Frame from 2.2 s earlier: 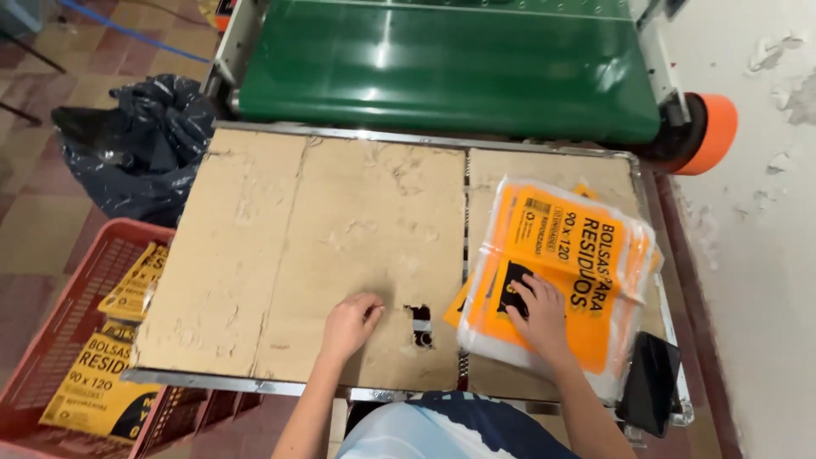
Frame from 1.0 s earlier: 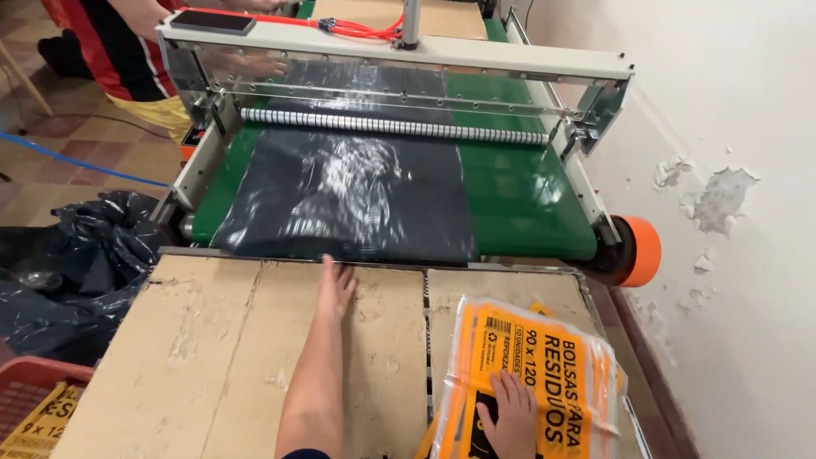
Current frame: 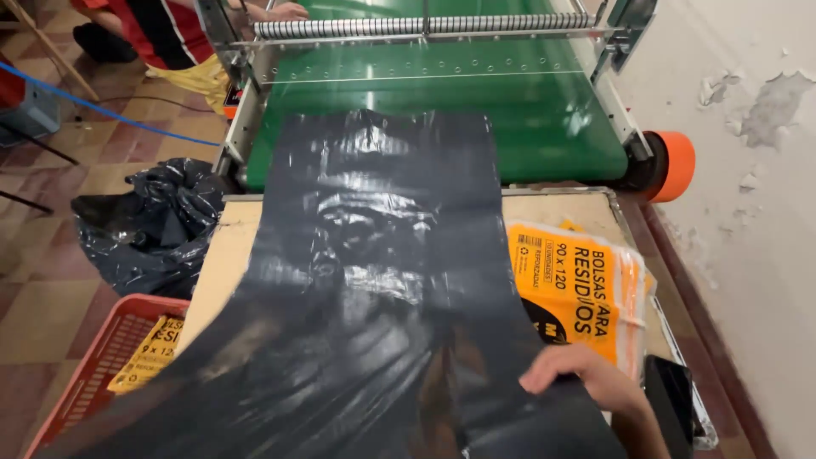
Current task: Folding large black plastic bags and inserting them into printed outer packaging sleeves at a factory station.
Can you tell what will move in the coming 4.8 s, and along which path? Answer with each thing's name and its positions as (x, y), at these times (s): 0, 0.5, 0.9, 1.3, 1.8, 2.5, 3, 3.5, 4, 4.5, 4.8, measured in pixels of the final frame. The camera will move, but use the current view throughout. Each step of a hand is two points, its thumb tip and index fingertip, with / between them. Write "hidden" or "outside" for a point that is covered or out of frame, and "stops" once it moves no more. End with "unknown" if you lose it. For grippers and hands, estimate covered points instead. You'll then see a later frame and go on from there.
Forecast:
black plastic bag bundle: (370, 306) (392, 226) (377, 252) (347, 288) (350, 279) (362, 278) (369, 274) (374, 273) (357, 301) (355, 309) (354, 311)
left hand: (160, 427)/(155, 417) (284, 216)/(269, 191) (252, 341)/(243, 356) (200, 404)/(196, 422) (271, 384)/(249, 368) (358, 287)/(357, 261) (384, 255)/(376, 231) (356, 243)/(354, 218) (288, 255)/(286, 268) (231, 230)/(240, 246) (226, 237)/(245, 243)
right hand: (547, 393)/(535, 391) (520, 258)/(536, 250) (515, 339)/(529, 332) (518, 377)/(528, 364) (345, 393)/(345, 361) (380, 290)/(382, 266) (469, 195)/(501, 189) (468, 209)/(490, 193) (488, 263)/(489, 267) (421, 288)/(412, 264) (380, 273)/(384, 276)

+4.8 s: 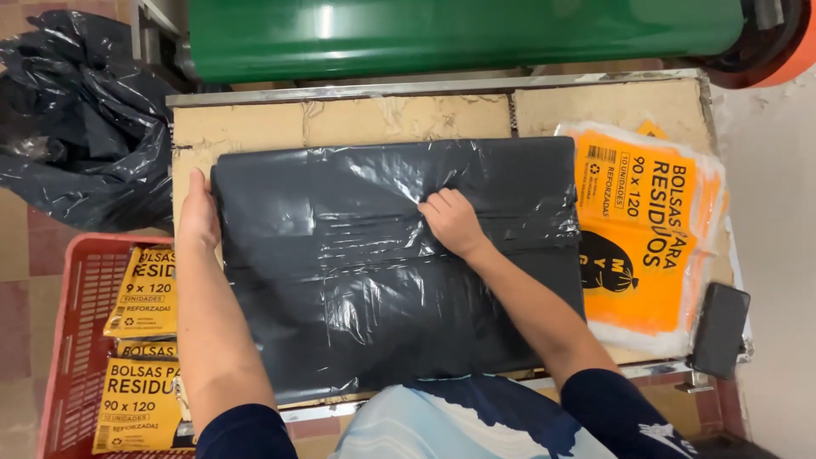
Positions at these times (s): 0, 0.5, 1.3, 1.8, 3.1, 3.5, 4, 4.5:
black plastic bag bundle: (398, 265) (403, 268) (388, 238) (372, 252) (380, 247) (376, 252) (394, 306) (453, 255)
left hand: (195, 168)/(222, 168) (351, 170)/(337, 137) (226, 153)/(219, 149) (247, 325)/(250, 312) (362, 228)/(342, 190) (289, 312)/(274, 272) (366, 344)/(357, 337) (373, 264)/(361, 270)
right hand: (420, 210)/(423, 211) (405, 203)/(404, 178) (542, 137)/(551, 131) (526, 295)/(523, 295) (409, 225)/(427, 187) (438, 237)/(466, 199) (369, 365)/(369, 347) (453, 321)/(450, 313)

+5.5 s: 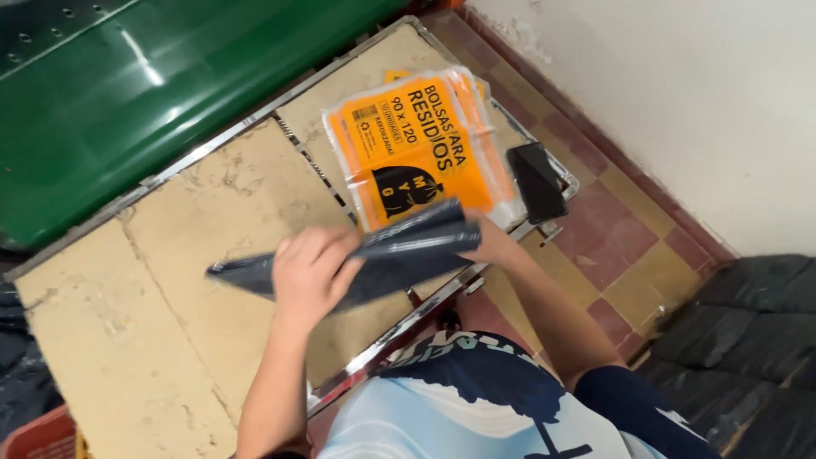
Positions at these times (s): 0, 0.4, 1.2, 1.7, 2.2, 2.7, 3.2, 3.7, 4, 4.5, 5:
black plastic bag bundle: (370, 259) (613, 225) (476, 249) (335, 177) (370, 177) (388, 270) (396, 269) (403, 267) (402, 277) (399, 288) (299, 305)
orange printed packaging sleeve: (421, 156) (421, 156) (393, 142) (261, 251) (213, 289) (213, 281) (221, 282) (219, 280) (220, 280) (222, 281) (208, 283)
orange printed packaging sleeve: hidden hidden (414, 180) (321, 190) stops
left hand: (360, 250)/(356, 235) (408, 231)/(409, 218) (361, 193)/(363, 197) (244, 351)/(254, 348) (259, 347)/(254, 343) (275, 306)/(280, 310) (282, 308)/(285, 310) (285, 296)/(283, 300) (291, 295)/(287, 296) (280, 307)/(276, 293) (258, 352)/(249, 353)
right hand: (448, 247)/(422, 216) (668, 251)/(675, 244) (530, 237)/(526, 228) (354, 182)/(361, 177) (419, 180)/(425, 169) (436, 252)/(442, 239) (444, 246)/(447, 233) (446, 243)/(447, 229) (446, 248)/(444, 237) (435, 255)/(434, 243) (352, 333)/(357, 343)

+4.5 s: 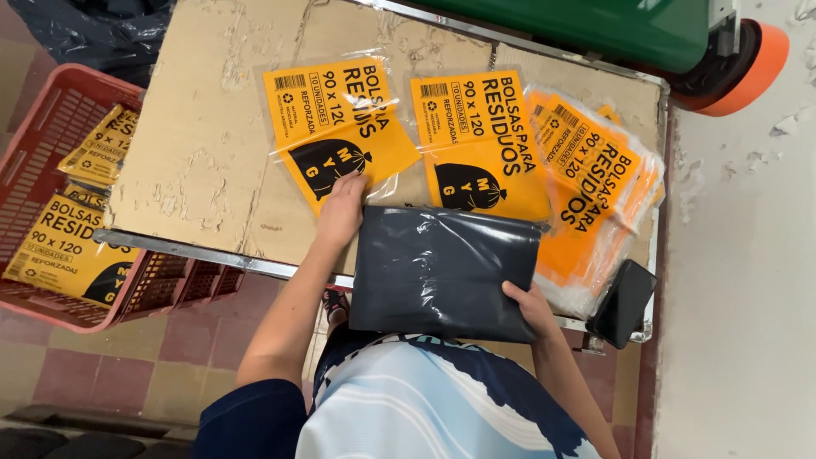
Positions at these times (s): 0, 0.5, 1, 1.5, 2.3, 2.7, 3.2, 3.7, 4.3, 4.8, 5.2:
black plastic bag bundle: (445, 273) (387, 213) (344, 228) (341, 252) (44, 214) hidden hidden hidden hidden hidden hidden
orange printed packaging sleeve: (338, 131) (327, 123) (315, 125) (329, 184) outside outside hidden hidden hidden hidden hidden
orange printed packaging sleeve: (477, 145) (477, 145) (477, 145) (477, 145) (477, 145) (475, 150) (466, 155) (542, 200) (570, 210) stops
black plastic bag bundle: hidden hidden hidden hidden hidden hidden hidden hidden outside (398, 3) (368, 196)
left hand: (356, 195)/(364, 182) (307, 208)/(301, 202) (274, 217)/(275, 211) (283, 289)/(285, 280) outside outside (262, 211)/(263, 209) (373, 112)/(369, 113) outside/(366, 7) (287, 20)/(314, 19) (268, 347)/(247, 383)
right hand: (500, 280)/(503, 269) (406, 276)/(394, 283) (397, 169)/(395, 176) (405, 260)/(406, 269) (294, 177)/(296, 187) (474, 155)/(474, 166) (522, 151)/(525, 152) (592, 231)/(608, 232) (558, 223)/(565, 192) (542, 173)/(540, 161) (502, 281)/(507, 262)

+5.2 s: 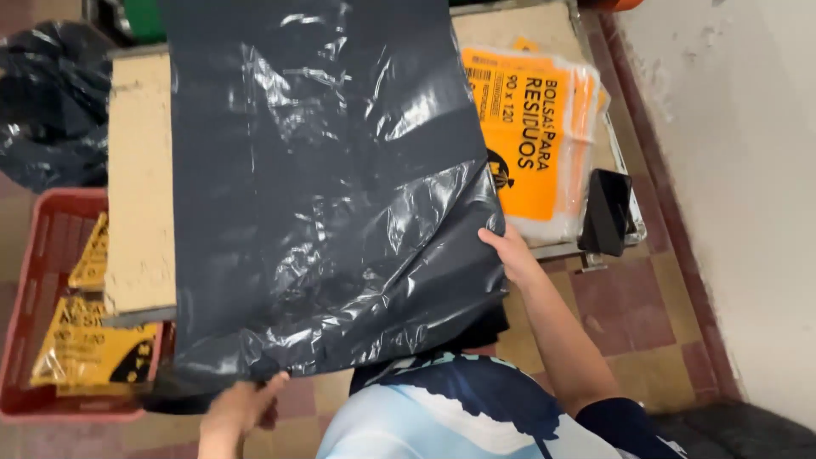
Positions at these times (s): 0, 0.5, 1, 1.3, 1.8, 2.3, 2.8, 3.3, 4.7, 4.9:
black plastic bag bundle: (329, 198) (332, 185) (335, 197) (334, 186) (320, 150) (323, 202) (323, 107) (326, 116) (322, 146) (319, 147)
left hand: (279, 360)/(273, 400) (344, 265)/(325, 271) (453, 368)/(448, 364) (253, 313)/(243, 323) (204, 303)/(205, 314) outside/(3, 335) (155, 136)/(141, 135) (186, 229)/(189, 246) (303, 107)/(294, 87) (302, 105)/(291, 84)
right hand: (479, 228)/(481, 210) (488, 268)/(482, 252) (494, 250)/(483, 253) (486, 274)/(491, 273) (468, 242)/(458, 220) (658, 241)/(658, 254) (506, 75)/(530, 68) (494, 181)/(502, 184) (417, 18)/(450, 6) (428, 24)/(445, 6)

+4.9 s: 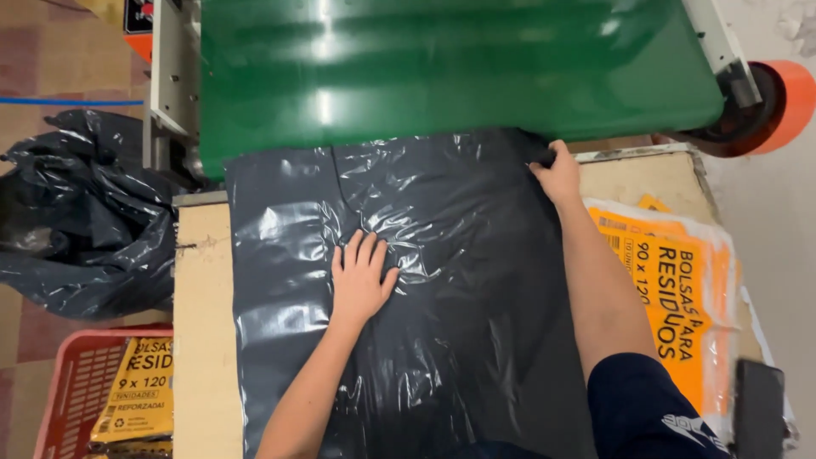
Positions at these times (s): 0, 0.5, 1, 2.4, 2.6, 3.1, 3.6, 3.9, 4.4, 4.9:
black plastic bag bundle: (402, 300) (420, 354) (419, 378) (409, 393) (422, 432) (423, 411) (419, 393) (414, 402) (417, 398) (410, 451)
left hand: (396, 270)/(384, 243) (318, 304)/(302, 275) (232, 312)/(231, 296) (170, 403)/(167, 400) outside outside/(360, 454) (283, 450)/(238, 434) (410, 400)/(397, 359) outside/(280, 458) outside
right hand: (529, 166)/(548, 147) (589, 286)/(582, 282) (582, 285)/(564, 276) (584, 283)/(585, 282) (595, 401)/(595, 409) outside/(480, 429) (516, 380)/(549, 346) (401, 382)/(407, 343) (455, 437)/(473, 387) outside

